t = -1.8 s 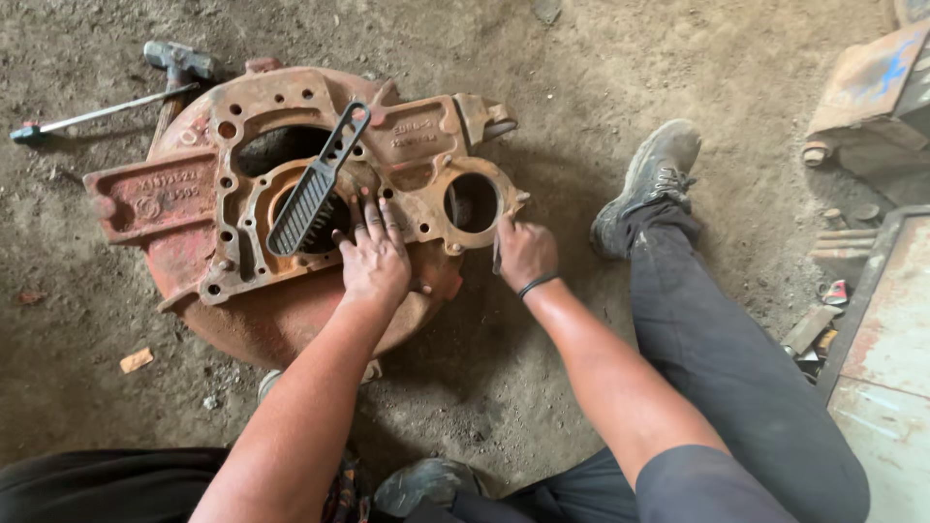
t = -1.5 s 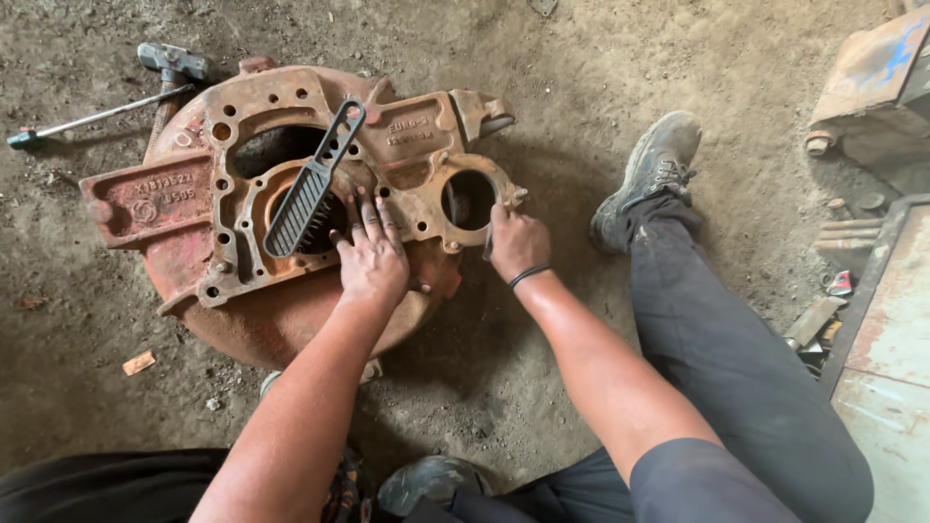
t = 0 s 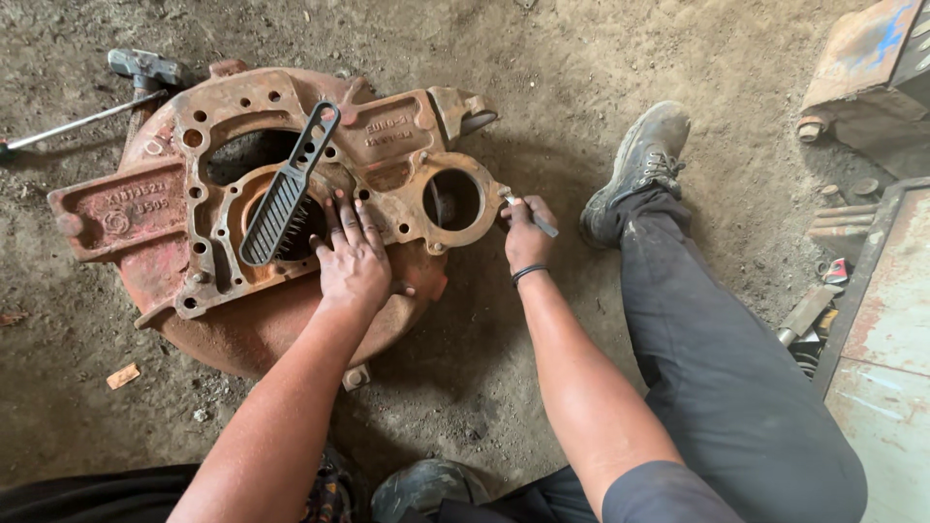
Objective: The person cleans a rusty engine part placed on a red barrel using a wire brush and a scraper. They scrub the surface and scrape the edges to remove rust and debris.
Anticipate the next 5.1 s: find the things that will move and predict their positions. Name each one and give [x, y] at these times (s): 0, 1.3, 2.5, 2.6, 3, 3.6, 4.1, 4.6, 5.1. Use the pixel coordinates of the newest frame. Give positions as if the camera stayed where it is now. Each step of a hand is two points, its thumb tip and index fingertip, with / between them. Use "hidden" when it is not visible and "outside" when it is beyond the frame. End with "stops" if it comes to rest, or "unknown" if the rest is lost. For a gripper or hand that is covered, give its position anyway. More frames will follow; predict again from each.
thin metal scraper blade: [532, 216] [549, 207] [532, 191] [533, 192] [542, 194] [545, 194] [537, 211] [541, 199] [535, 206]

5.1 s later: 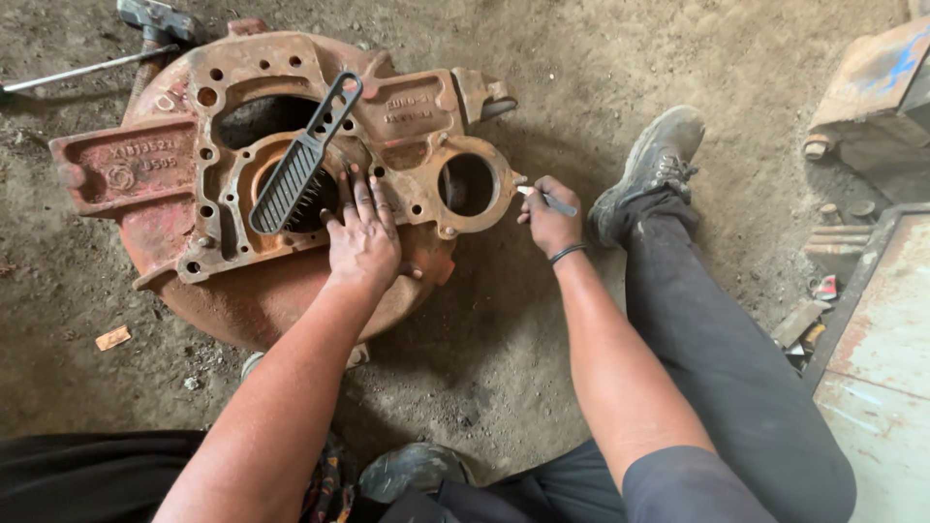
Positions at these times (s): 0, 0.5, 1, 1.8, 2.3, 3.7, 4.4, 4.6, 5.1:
thin metal scraper blade: [546, 199] [533, 206] [522, 204] [520, 218] [527, 207] [506, 201] [509, 193] [514, 195] [505, 189]
left hand: [420, 274]/[368, 178] [419, 270]/[371, 178] [421, 273]/[369, 177] [416, 270]/[369, 177] [418, 274]/[369, 178] [417, 272]/[370, 178] [415, 250]/[370, 168] [415, 268]/[368, 179] [413, 273]/[365, 182]
right hand: [528, 188]/[526, 198] [520, 191]/[514, 203] [515, 181]/[512, 190] [511, 196]/[519, 193] [519, 192]/[517, 195] [506, 197]/[500, 173] [498, 189]/[497, 169] [507, 198]/[502, 178] [497, 188]/[492, 168]

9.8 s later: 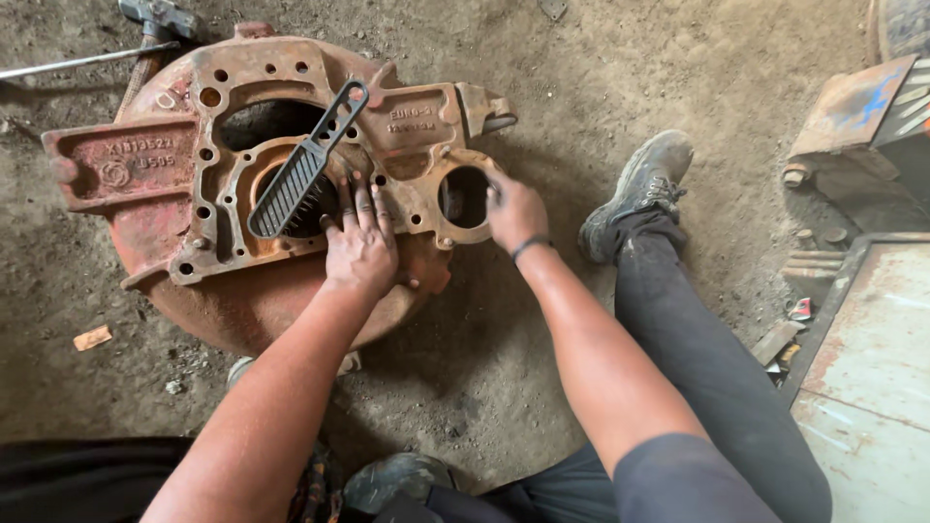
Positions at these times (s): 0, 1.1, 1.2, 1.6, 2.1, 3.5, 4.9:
thin metal scraper blade: [494, 190] [485, 192] [474, 182] [485, 185] [462, 201] [457, 184] [467, 173]
right hand: [489, 189]/[484, 168] [480, 187]/[479, 167] [472, 172]/[469, 155] [482, 179]/[479, 159] [458, 195]/[453, 171] [447, 187]/[441, 163] [458, 177]/[451, 160]

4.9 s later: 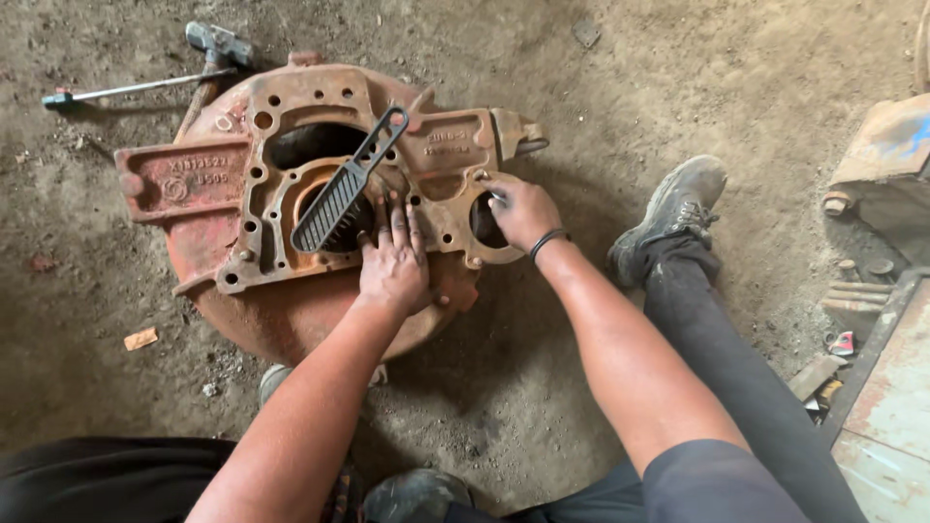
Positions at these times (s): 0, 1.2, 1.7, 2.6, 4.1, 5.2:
right hand: [489, 200]/[483, 184] [505, 177]/[514, 174] [511, 178]/[513, 179] [510, 183]/[510, 183] [508, 187]/[510, 188] [492, 198]/[496, 202]

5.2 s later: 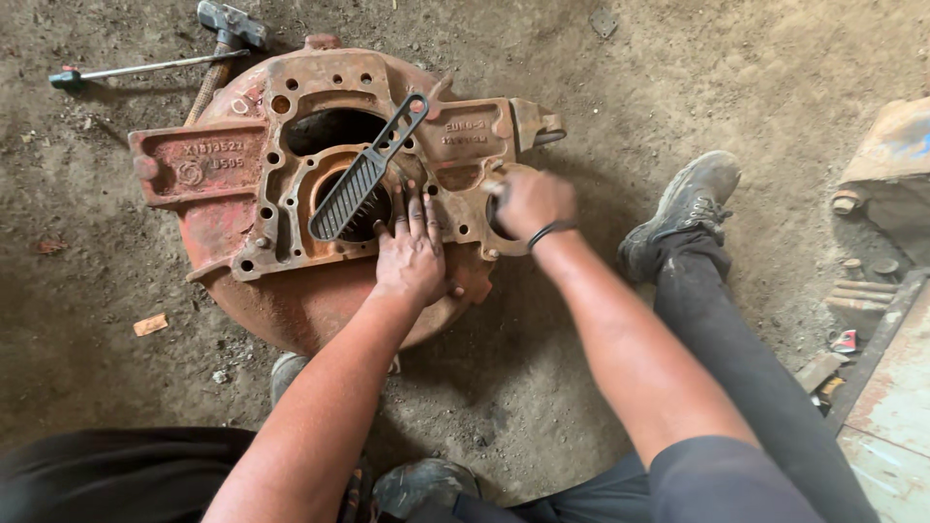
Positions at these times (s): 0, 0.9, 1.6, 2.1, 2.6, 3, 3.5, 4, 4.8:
right hand: [505, 187]/[509, 191] [490, 187]/[498, 192] [498, 185]/[504, 192] [497, 186]/[507, 191] [505, 200]/[507, 182] [501, 207]/[489, 172] [497, 207]/[488, 180] [495, 197]/[486, 184] [487, 189]/[480, 164]

